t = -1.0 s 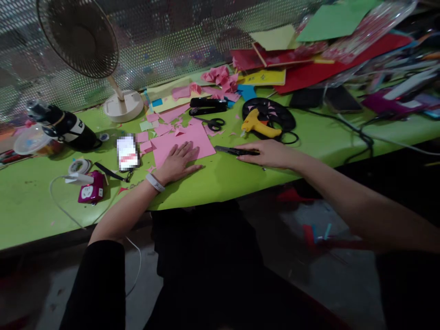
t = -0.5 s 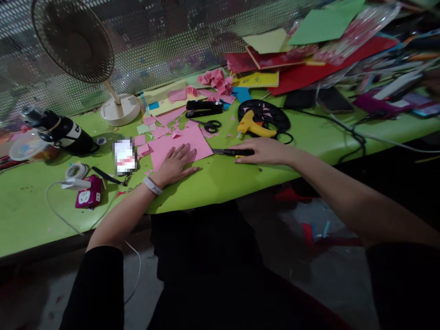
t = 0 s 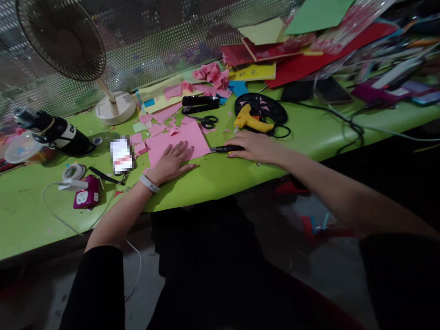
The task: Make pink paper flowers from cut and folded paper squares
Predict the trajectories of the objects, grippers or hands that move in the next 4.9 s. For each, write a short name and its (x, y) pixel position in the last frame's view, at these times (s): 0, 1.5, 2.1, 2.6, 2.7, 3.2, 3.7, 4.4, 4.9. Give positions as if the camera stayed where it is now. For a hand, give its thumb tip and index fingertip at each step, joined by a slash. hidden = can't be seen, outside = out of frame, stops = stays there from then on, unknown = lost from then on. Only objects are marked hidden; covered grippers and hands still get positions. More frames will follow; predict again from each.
yellow and black utility knife: (231, 148) (218, 154) (217, 151) (211, 155) (213, 157) (205, 159) (192, 162) (186, 166) (196, 168)
right hand: (229, 154)/(223, 148) (219, 158)/(213, 155) (215, 156)/(210, 152) (212, 159)/(206, 156) (212, 160)/(206, 157) (204, 162)/(201, 159) (198, 165)/(196, 158) (192, 169)/(190, 165) (196, 172)/(197, 165)

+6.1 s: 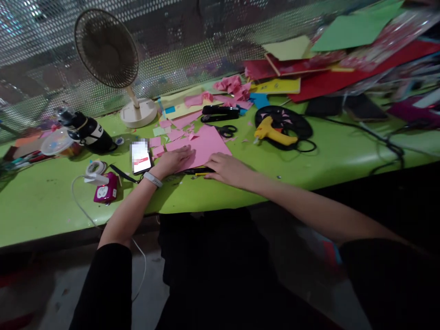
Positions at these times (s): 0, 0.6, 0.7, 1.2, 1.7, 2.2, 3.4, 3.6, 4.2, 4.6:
yellow and black utility knife: (203, 171) (229, 111) (237, 89) (239, 102) stops
pink paper sheet: (199, 148) (199, 147) (198, 148) (200, 150) (200, 150) (198, 134) (204, 131) (200, 152) (203, 164) (201, 164)
left hand: (189, 157)/(195, 151) (187, 158)/(194, 150) (185, 159)/(194, 150) (187, 160)/(195, 152) (188, 160)/(193, 150) (183, 152)/(183, 138) (167, 137)/(172, 130) (152, 133)/(174, 133) (184, 155)/(180, 141) (183, 155)/(178, 141)
right hand: (205, 175)/(204, 169) (227, 125)/(227, 121) (233, 105)/(239, 103) (215, 119)/(217, 119) (207, 133)/(211, 132) (217, 117)/(218, 120) (218, 109)/(228, 115) (212, 125)/(221, 129) (211, 145)/(209, 145) (212, 146)/(208, 146)

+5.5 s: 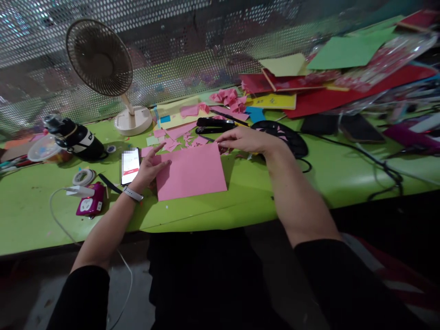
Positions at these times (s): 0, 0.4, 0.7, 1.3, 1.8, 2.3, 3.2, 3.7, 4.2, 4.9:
pink paper sheet: (190, 171) (190, 172) (197, 168) (195, 178) (190, 183) (196, 177) (203, 174) stops
pink paper sheet: hidden hidden (194, 162) (230, 96) (228, 106) stops
right hand: (216, 147)/(213, 150) (215, 154)/(208, 149) (212, 139)/(211, 139) (253, 77)/(257, 81) (205, 214)/(188, 185) (209, 189)/(202, 190) (209, 167)/(213, 171) (208, 198)/(203, 167) (209, 191)/(203, 165) (210, 193)/(202, 167)

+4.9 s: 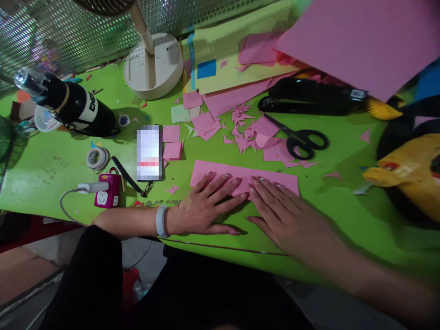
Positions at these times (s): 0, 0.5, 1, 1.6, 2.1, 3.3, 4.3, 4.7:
pink paper sheet: (245, 183) (245, 181) (239, 177) (238, 176) (240, 179) (236, 176) (248, 176) (246, 178)
left hand: (234, 237)/(247, 194) (233, 236)/(246, 194) (233, 231)/(249, 191) (231, 230)/(248, 189) (215, 226)/(229, 185) (198, 219)/(202, 174) (258, 199)/(235, 196) (246, 197)/(221, 191)
right hand: (250, 212)/(253, 189) (249, 211)/(253, 187) (246, 209)/(242, 184) (243, 209)/(241, 183) (259, 232)/(266, 185) (232, 189)/(246, 193) (248, 191)/(267, 196) (246, 196)/(271, 199)

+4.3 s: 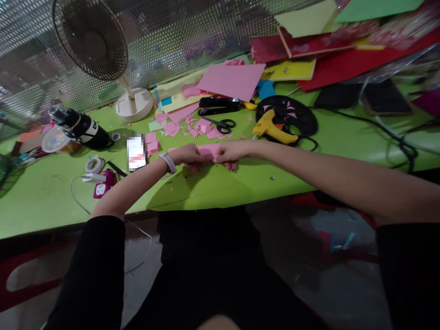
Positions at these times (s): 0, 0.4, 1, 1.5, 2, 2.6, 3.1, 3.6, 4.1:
yellow and black utility knife: (247, 105) (247, 105) (247, 105) (247, 105) (247, 105) (243, 101) (291, 97) (232, 152) (247, 156)
pink paper sheet: (205, 153) (204, 154) (192, 154) (183, 155) stops
left hand: (213, 164)/(201, 167) (205, 163)/(192, 169) (164, 158)/(160, 169) (200, 174)/(197, 151) stops
right hand: (210, 165)/(220, 164) (209, 167)/(223, 164) (203, 172)/(216, 163) (241, 102)/(241, 100) (285, 85)/(285, 87) (242, 106)/(247, 99) (298, 96)/(299, 100) (239, 154)/(245, 152) (252, 156)/(258, 156)

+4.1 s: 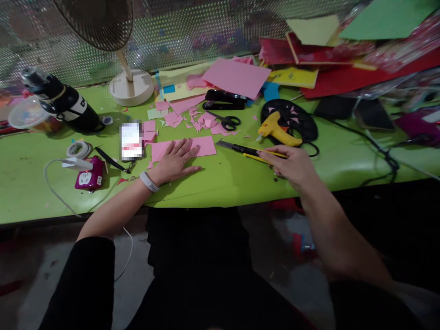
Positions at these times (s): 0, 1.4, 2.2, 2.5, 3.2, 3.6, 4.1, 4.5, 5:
yellow and black utility knife: (254, 153) (254, 153) (251, 153) (242, 151) (248, 160) (242, 161) (235, 162) (257, 157) (255, 158)
right hand: (256, 155)/(260, 155) (257, 155)/(260, 156) (244, 161)/(250, 155) (240, 154)/(239, 147) (248, 162)/(243, 155) (244, 164)/(239, 158) (240, 167)/(236, 160) (261, 165)/(260, 154) (258, 163)/(257, 155)

